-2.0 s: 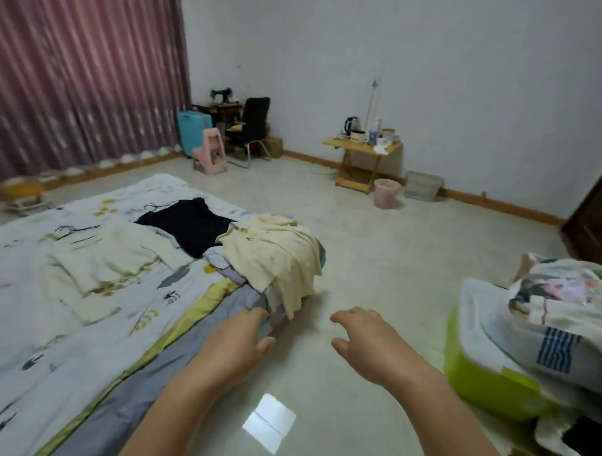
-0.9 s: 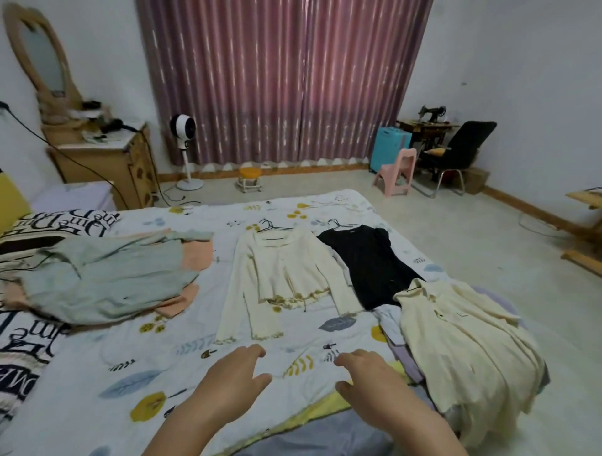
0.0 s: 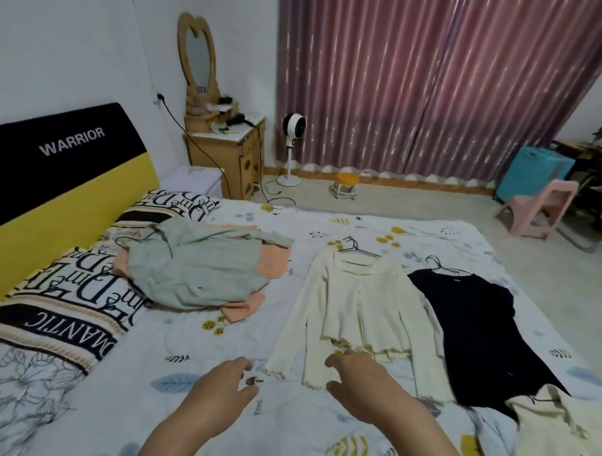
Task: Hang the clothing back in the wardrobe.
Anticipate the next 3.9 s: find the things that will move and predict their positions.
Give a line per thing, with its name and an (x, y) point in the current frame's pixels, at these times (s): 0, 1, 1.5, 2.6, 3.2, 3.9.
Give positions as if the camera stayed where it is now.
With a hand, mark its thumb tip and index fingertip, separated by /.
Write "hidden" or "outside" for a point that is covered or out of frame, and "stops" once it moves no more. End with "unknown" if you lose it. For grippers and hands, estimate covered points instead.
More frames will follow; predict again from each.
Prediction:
pale green jacket on hanger: (199, 266) (199, 266) (199, 266) (201, 269) (174, 257) (175, 226)
peach shirt on hanger: (271, 263) (271, 263) (271, 263) (265, 259) (189, 225) (146, 215)
left hand: (261, 376)/(258, 359) (156, 281)/(157, 278) (125, 263)/(116, 258) (152, 257)/(151, 256) (130, 228)/(140, 218) (79, 172)/(90, 164)
right hand: (327, 374)/(325, 357) (200, 282)/(201, 281) (144, 271)/(146, 257) (162, 272)/(162, 266) (182, 207)/(182, 207) (188, 119)/(195, 130)

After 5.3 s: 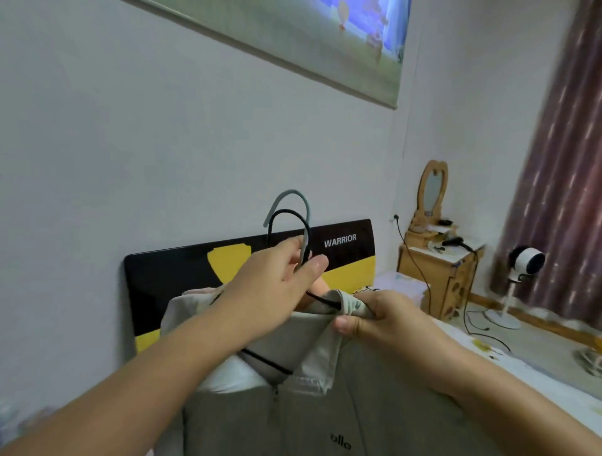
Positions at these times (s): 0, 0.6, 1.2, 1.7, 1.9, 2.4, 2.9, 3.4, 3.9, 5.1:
pale green jacket on hanger: (310, 395) outside hidden hidden hidden hidden hidden hidden hidden hidden
left hand: (329, 253)/(320, 242) (115, 198)/(169, 216) unknown
right hand: (319, 315)/(346, 325) outside unknown

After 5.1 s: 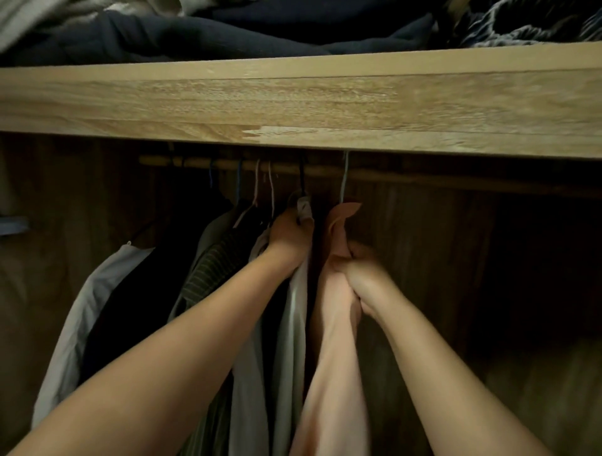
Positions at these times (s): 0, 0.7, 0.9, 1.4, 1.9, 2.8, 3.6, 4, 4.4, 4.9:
pale green jacket on hanger: (293, 338) (286, 363) (285, 381) (283, 344) (283, 344) hidden hidden hidden hidden hidden
peach shirt on hanger: (334, 348) (322, 379) (321, 390) (309, 432) (309, 432) hidden hidden hidden hidden hidden
left hand: (307, 207)/(303, 207) (301, 284)/(293, 249) (294, 312)/(282, 268) outside unknown
right hand: (323, 264)/(331, 241) (314, 273)/(311, 274) (320, 287)/(315, 283) outside unknown

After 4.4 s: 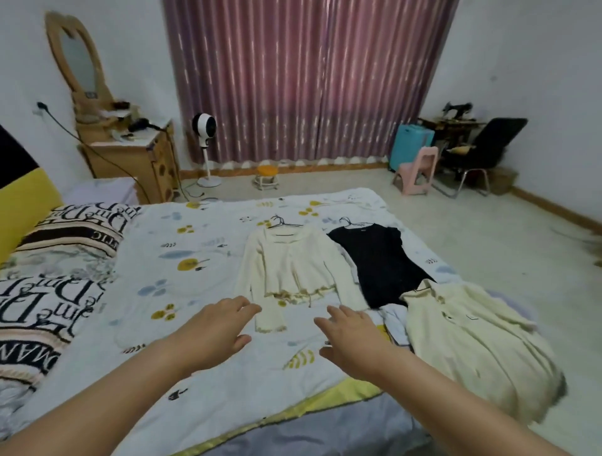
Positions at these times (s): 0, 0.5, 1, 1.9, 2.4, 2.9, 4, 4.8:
white buttoned cardigan on hanger: (293, 265) (293, 265) (293, 265) (293, 265) (293, 265) (293, 265) (297, 235) (312, 171)
left hand: (258, 328)/(269, 298) (324, 286)/(333, 270) (350, 252)/(349, 241) (294, 240)/(291, 236) (288, 241)/(284, 235) (288, 248)/(285, 241) (288, 199)/(289, 203) (292, 134)/(288, 127)
right hand: (318, 343)/(315, 314) (366, 300)/(370, 285) (386, 256)/(386, 250) (323, 239)/(324, 236) (312, 234)/(312, 230) (306, 234)/(311, 225) (302, 216)/(307, 214) (318, 161)/(310, 154)

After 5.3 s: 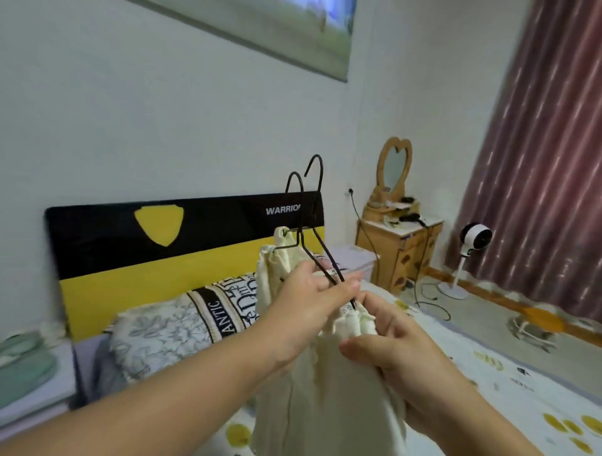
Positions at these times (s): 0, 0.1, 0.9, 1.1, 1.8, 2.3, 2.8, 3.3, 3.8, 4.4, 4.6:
white buttoned cardigan on hanger: (325, 386) (268, 390) outside outside hidden hidden hidden hidden hidden hidden hidden
left hand: (356, 281)/(346, 269) (290, 279)/(288, 260) outside outside unknown
right hand: (343, 358)/(314, 305) (264, 360)/(239, 302) outside outside unknown

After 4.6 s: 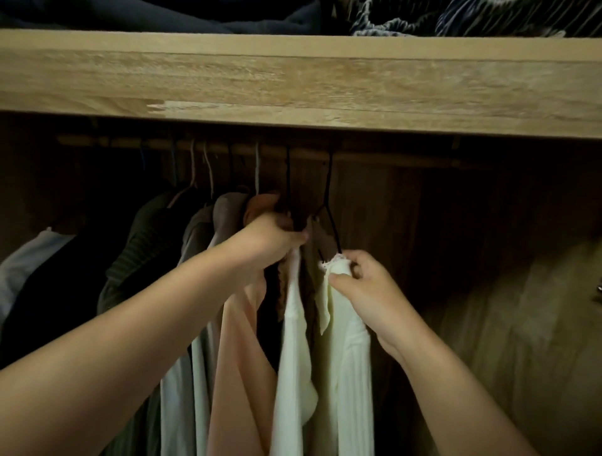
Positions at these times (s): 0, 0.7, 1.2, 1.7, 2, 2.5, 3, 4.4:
white buttoned cardigan on hanger: (293, 357) (280, 444) (280, 444) (280, 444) (280, 444) hidden hidden hidden
cream collared top on hanger: (346, 357) (314, 451) (314, 451) (314, 451) (314, 451) hidden hidden hidden
left hand: (307, 236)/(308, 234) (240, 380)/(251, 359) outside unknown
right hand: (325, 273)/(330, 249) (296, 453)/(308, 395) outside unknown

